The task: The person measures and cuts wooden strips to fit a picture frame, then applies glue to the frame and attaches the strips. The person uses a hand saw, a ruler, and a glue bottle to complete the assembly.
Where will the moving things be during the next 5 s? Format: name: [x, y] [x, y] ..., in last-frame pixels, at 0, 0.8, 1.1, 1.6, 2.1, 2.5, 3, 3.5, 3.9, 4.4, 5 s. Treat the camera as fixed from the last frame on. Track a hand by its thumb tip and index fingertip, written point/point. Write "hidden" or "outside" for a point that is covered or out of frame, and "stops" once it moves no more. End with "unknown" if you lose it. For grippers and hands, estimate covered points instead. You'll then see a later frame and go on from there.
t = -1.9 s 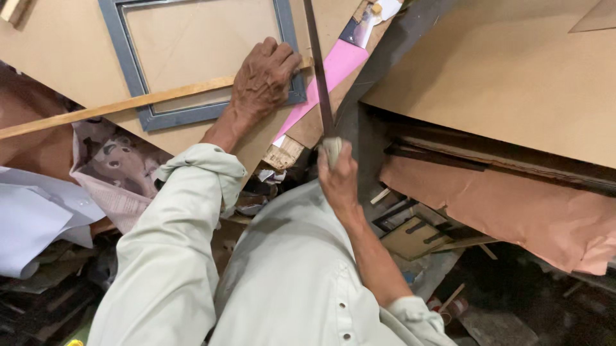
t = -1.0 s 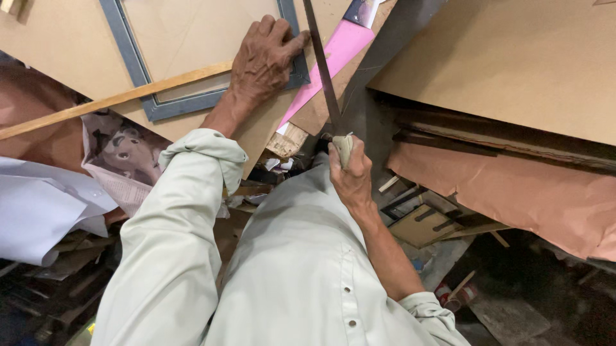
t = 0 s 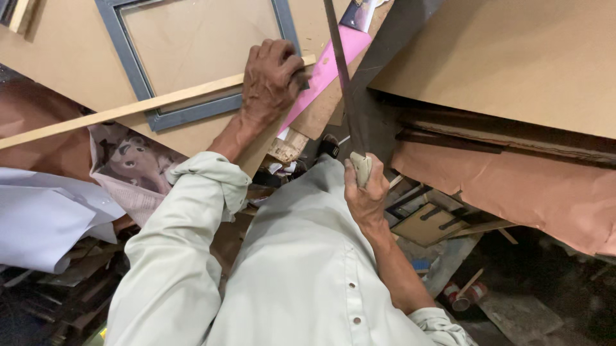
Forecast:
hand saw: [348, 101] [323, 113] [321, 102] [328, 127] [315, 75] [319, 100] [328, 119] [321, 106] [326, 113] [358, 71] outside
long wooden strip: [144, 105] [154, 109] [161, 108] [154, 110] [160, 111] [158, 113] [166, 114] [170, 115] [163, 114] [133, 131] [332, 151]
left hand: [307, 72]/[298, 66] [300, 69]/[303, 60] [300, 69]/[303, 64] [301, 71]/[302, 64] [296, 66]/[296, 64] [297, 71]/[297, 69] [297, 67]/[296, 64] [296, 72]/[297, 66] [297, 67]/[296, 58] [302, 77]/[301, 69] [335, 149]/[324, 146]
right hand: [348, 163]/[363, 155] [328, 171]/[339, 163] [329, 168]/[341, 161] [333, 176]/[342, 164] [329, 153]/[339, 146] [330, 163]/[338, 155] [336, 171]/[345, 163] [332, 166]/[340, 162] [340, 182]/[348, 177] [361, 148]/[376, 133] [270, 63]/[274, 41]

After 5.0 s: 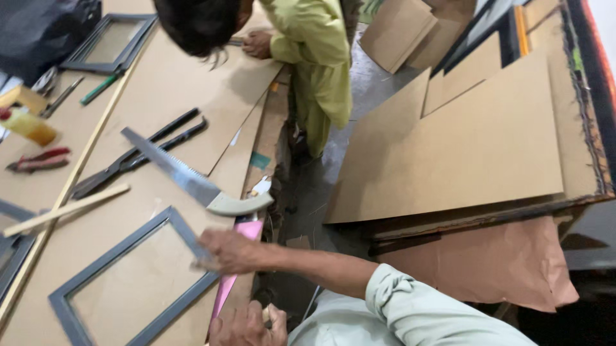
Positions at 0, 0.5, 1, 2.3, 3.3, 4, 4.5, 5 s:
hand saw: [193, 183] [193, 183] [193, 183] [193, 183] [193, 183] [193, 183] [217, 186] [368, 185]
long wooden strip: [267, 315] [302, 273] [166, 193] [46, 166] hidden hidden hidden [143, 164]
short wooden strip: [67, 210] [67, 210] [67, 210] [143, 171] hidden hidden hidden [137, 297]
left hand: [269, 312]/[257, 315] [274, 277]/[261, 266] [320, 281]/[331, 249] [68, 151]/[74, 153] [84, 164]/[92, 159] [86, 162]/[89, 164] outside [149, 251]/[140, 256]

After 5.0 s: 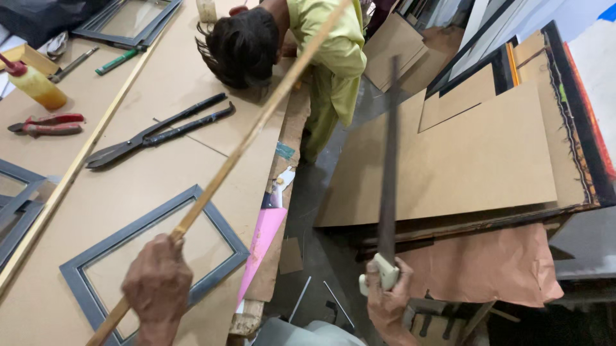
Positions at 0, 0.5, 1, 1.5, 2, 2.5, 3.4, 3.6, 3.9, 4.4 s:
hand saw: [388, 192] [285, 243] [269, 258] [277, 274] [273, 269] [262, 257] [276, 269] [274, 253] [247, 215] hidden
long wooden strip: [241, 149] [261, 218] [250, 240] [243, 248] [242, 246] [246, 237] [311, 241] stops
short wooden strip: [135, 293] [184, 275] [181, 278] [182, 277] [184, 277] [185, 274] [187, 271] [189, 270] [174, 292] outside
short wooden strip: hidden hidden hidden hidden hidden hidden [189, 275] [190, 272] [175, 296] outside
left hand: [178, 240]/[168, 244] [235, 238]/[231, 232] [225, 242]/[223, 238] [223, 244]/[222, 235] [225, 245]/[223, 243] [227, 244]/[225, 242] [236, 239]/[229, 234] [241, 238]/[230, 234] [226, 253]/[220, 252] outside
right hand: [370, 266]/[387, 258] [313, 298]/[322, 285] [292, 298]/[299, 286] [303, 311]/[309, 298] [297, 305]/[304, 296] [298, 306]/[304, 297] [311, 320]/[319, 312] [299, 299]/[308, 292] [265, 258]/[274, 246] [336, 209]/[366, 209]

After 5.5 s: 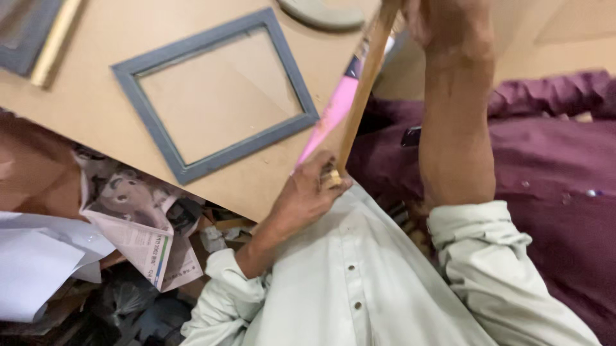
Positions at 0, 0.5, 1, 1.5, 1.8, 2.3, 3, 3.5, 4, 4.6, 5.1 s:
gray picture frame with glass: [216, 96] [216, 96] [216, 96] [216, 96] [216, 96] [216, 96] [216, 96] [219, 90] [244, 103] [273, 118] [259, 96]
short wooden strip: [332, 179] [234, 178] [228, 103] [214, 128] [229, 45] outside outside outside stops
short wooden strip: [336, 183] [240, 181] [237, 107] [215, 134] [231, 37] outside outside outside outside hidden hidden
left hand: [346, 181]/[336, 159] [265, 152]/[241, 131] unknown

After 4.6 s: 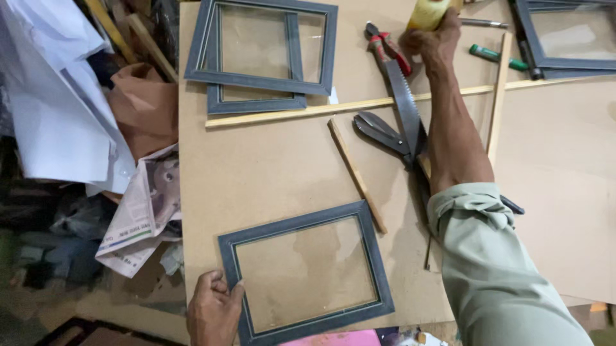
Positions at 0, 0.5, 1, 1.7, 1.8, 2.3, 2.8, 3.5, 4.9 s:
gray picture frame with glass: [305, 274] [309, 264] [310, 263] [308, 262] [308, 262] [310, 263] [313, 262] [314, 259] [295, 238]
yellow glue bottle with red nozzle: [428, 13] [456, 251] [395, 283] [370, 284] [386, 281] [345, 291] [301, 299] [283, 313] [290, 260]
left hand: [240, 285]/[218, 274] [252, 292]/[233, 256] [253, 289]/[235, 247] [254, 290]/[239, 248] [254, 289]/[239, 247] [258, 287]/[243, 245] [269, 291]/[248, 251] [272, 285]/[250, 248] [223, 271]/[223, 262]
right hand: [408, 20]/[432, 2] [471, 264]/[506, 248] [396, 270]/[422, 274] [378, 270]/[402, 272] [387, 270]/[412, 273] [348, 280]/[371, 282] [312, 287]/[330, 288] [304, 302]/[328, 297] [295, 246]/[307, 225]

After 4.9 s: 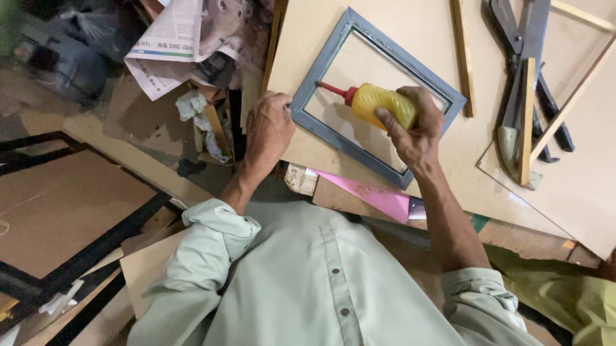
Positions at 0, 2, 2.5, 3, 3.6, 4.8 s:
gray picture frame with glass: [377, 98] [360, 93] [356, 76] [378, 90] stops
yellow glue bottle with red nozzle: [383, 107] hidden hidden hidden [464, 78] [422, 79]
left hand: [286, 108]/[289, 101] [320, 106]/[307, 100] [316, 38]/[320, 28] [338, 17]/[329, 3] [306, 144]/[290, 118] [311, 141]/[307, 114]

